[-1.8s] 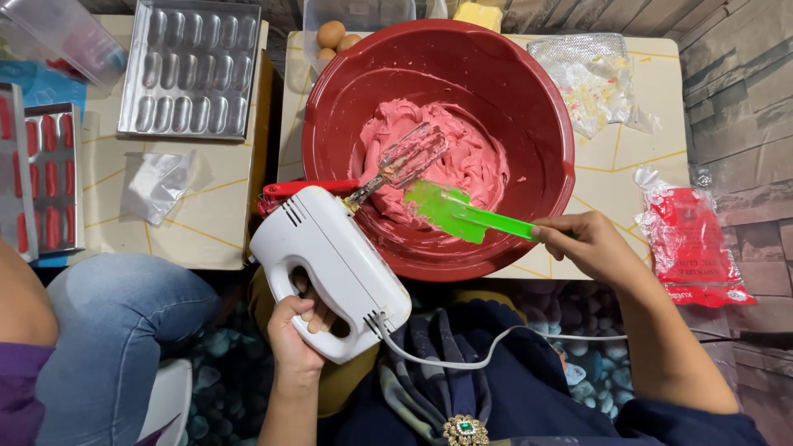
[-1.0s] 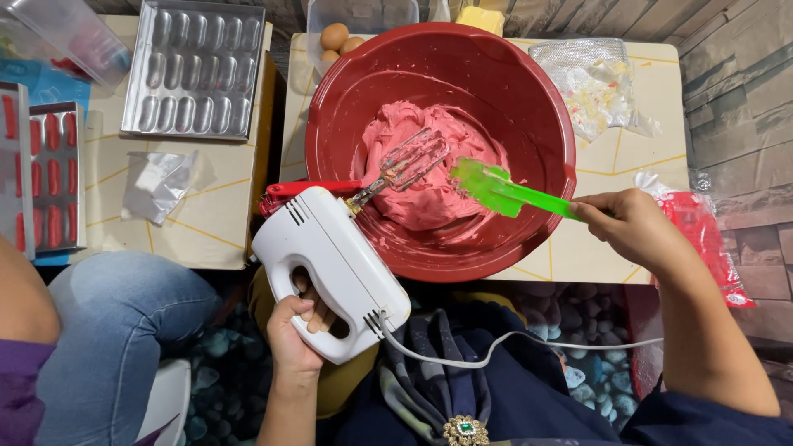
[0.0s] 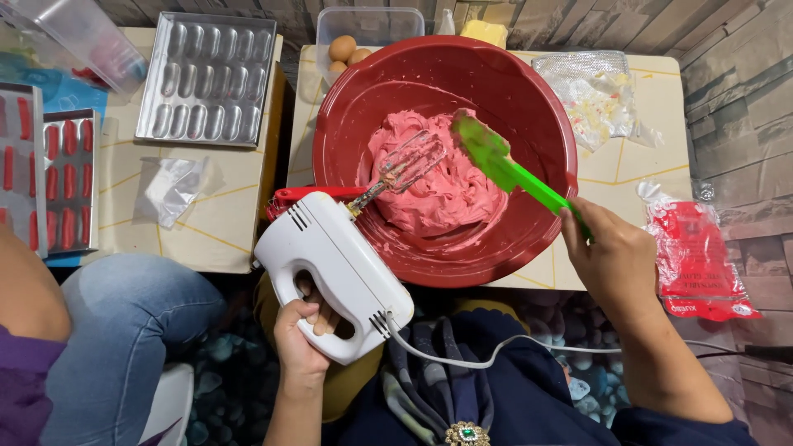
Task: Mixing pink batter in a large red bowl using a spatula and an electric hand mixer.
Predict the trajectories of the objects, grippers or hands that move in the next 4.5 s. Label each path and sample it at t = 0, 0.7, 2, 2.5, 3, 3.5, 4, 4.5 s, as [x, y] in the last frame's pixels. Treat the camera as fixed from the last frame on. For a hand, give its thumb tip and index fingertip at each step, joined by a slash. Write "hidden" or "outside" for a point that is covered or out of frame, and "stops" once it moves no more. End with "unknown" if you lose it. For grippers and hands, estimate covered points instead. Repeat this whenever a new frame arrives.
white electric hand mixer: [336, 266] [324, 261] [326, 271] [325, 265] [318, 263] [324, 265] [321, 262] [329, 256]
green spatula: [517, 173] [479, 204] [532, 178] [475, 203] [480, 217] [494, 229] [524, 177] [493, 206]
left hand: [310, 310]/[306, 295] [312, 316]/[299, 293] [298, 315]/[291, 296] [312, 321]/[301, 301] [309, 322]/[293, 293] [296, 313]/[293, 294] [306, 315]/[293, 294] [321, 315]/[304, 274]
right hand: [568, 216]/[571, 203] [527, 255]/[531, 236] [567, 229]/[572, 216] [519, 249]/[521, 233] [521, 263]/[523, 248] [537, 263]/[537, 257] [570, 224]/[564, 219] [528, 250]/[517, 241]

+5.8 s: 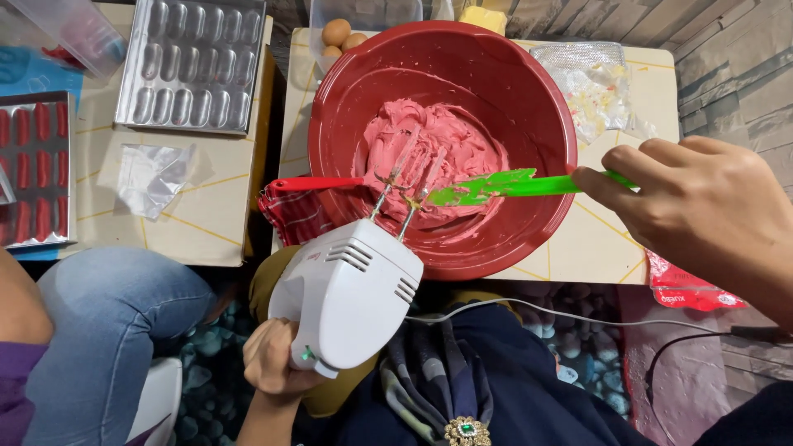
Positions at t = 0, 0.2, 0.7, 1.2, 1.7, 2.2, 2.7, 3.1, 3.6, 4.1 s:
white electric hand mixer: [349, 285] [354, 291] [347, 285] [344, 284] [346, 282] [340, 282] [317, 268] [280, 250] [317, 262] [325, 262]
green spatula: [527, 187] [531, 177] [556, 169] [536, 185] [517, 194] [545, 176] [517, 197] [520, 200] [522, 193] [491, 213]
left hand: [346, 357]/[303, 324] [351, 360]/[312, 334] [339, 354]/[295, 325] [339, 349]/[292, 321] [342, 348]/[296, 320] [323, 332]/[284, 318] [281, 329]/[264, 310] [265, 313]/[250, 285] [283, 304]/[281, 287] [292, 304]/[289, 289]
right hand: [619, 181]/[587, 168] [606, 178]/[580, 159] [646, 185]/[631, 174] [607, 207]/[596, 201] [588, 202]/[574, 191] [623, 196]/[608, 182] [573, 215]/[564, 205] [564, 219]/[564, 208] [568, 233]/[567, 224] [543, 244]/[537, 240]

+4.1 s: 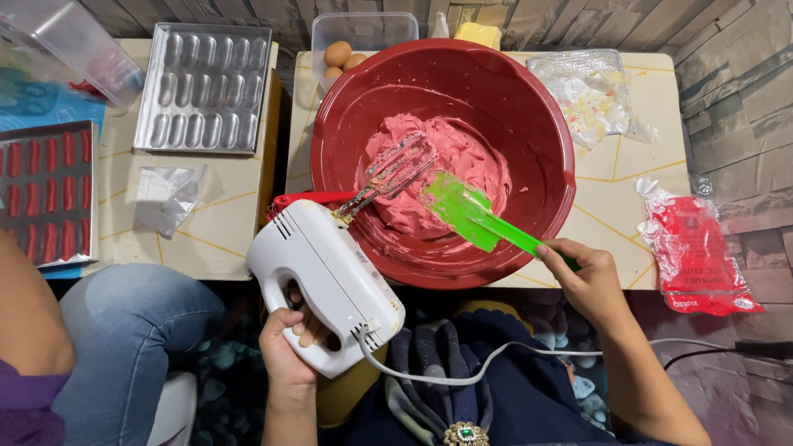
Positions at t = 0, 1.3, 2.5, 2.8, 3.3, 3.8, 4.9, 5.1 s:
white electric hand mixer: [328, 275] [322, 273] [326, 277] [311, 260] [348, 292] [354, 306] stops
green spatula: [491, 223] [464, 222] [523, 196] [542, 187] [527, 198] [536, 184] [524, 203] [546, 191]
left hand: [296, 317]/[293, 302] [296, 316]/[290, 303] [309, 331]/[299, 309] [303, 331]/[275, 300] [321, 344]/[293, 324] [340, 364]/[307, 335] [337, 357]/[303, 336] [333, 351]/[301, 337]
right hand: [544, 254]/[538, 249] [510, 258]/[502, 268] [562, 244]/[559, 250] [575, 239]/[576, 238] [603, 225]/[594, 210] [617, 179]/[614, 181] [604, 205]/[592, 196] [629, 197]/[617, 194]

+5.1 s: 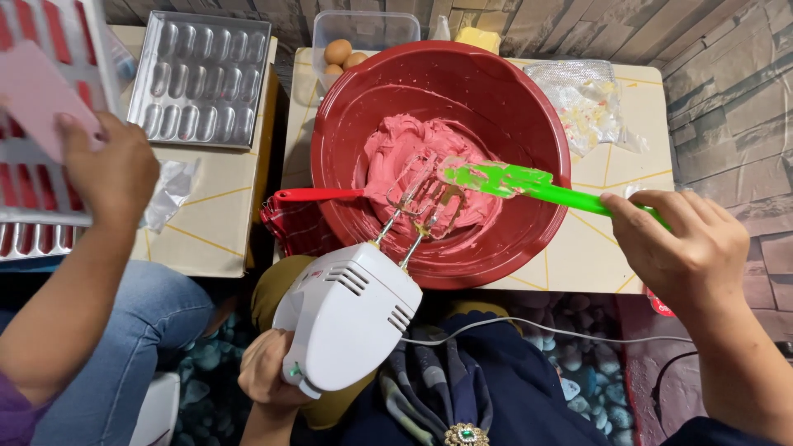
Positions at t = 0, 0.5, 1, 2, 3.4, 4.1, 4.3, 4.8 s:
white electric hand mixer: [351, 307] [351, 306] [352, 305] [349, 305] [315, 283] [315, 280] [322, 283] [333, 279]
green spatula: [545, 193] [518, 200] [549, 194] [514, 197] [506, 210] [491, 204] [542, 172] [567, 165]
left hand: [331, 349]/[299, 335] [332, 349]/[302, 335] [331, 344]/[300, 335] [333, 348]/[299, 334] [284, 324]/[290, 310] [285, 324]/[283, 325] [300, 328]/[294, 305] [319, 347]/[305, 319]
right hand: [626, 201]/[615, 197] [588, 210]/[577, 201] [634, 226]/[624, 210] [605, 205]/[587, 194] [559, 247]/[558, 226] [546, 245]/[543, 220] [593, 218]/[594, 196] [650, 204]/[643, 178]

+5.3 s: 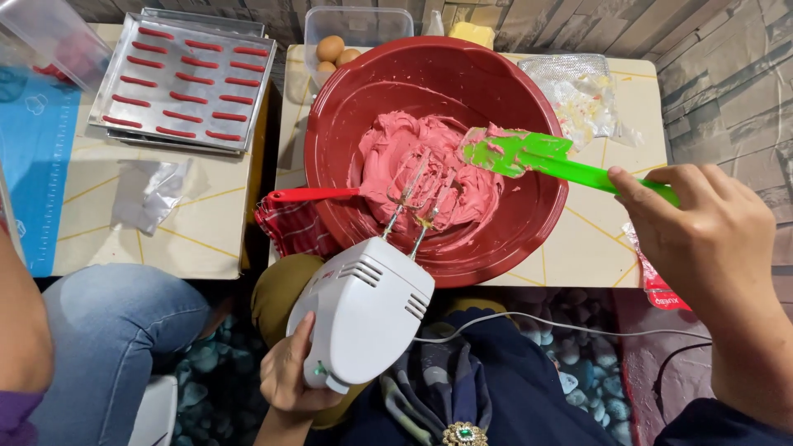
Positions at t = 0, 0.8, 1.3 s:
white electric hand mixer: [363, 304] [366, 310] [365, 321]
left hand: [349, 368]/[307, 317] [357, 376]/[313, 327] [355, 373]/[315, 332]
right hand: [631, 186]/[622, 172] [659, 190]/[650, 172] [630, 175]/[607, 157]

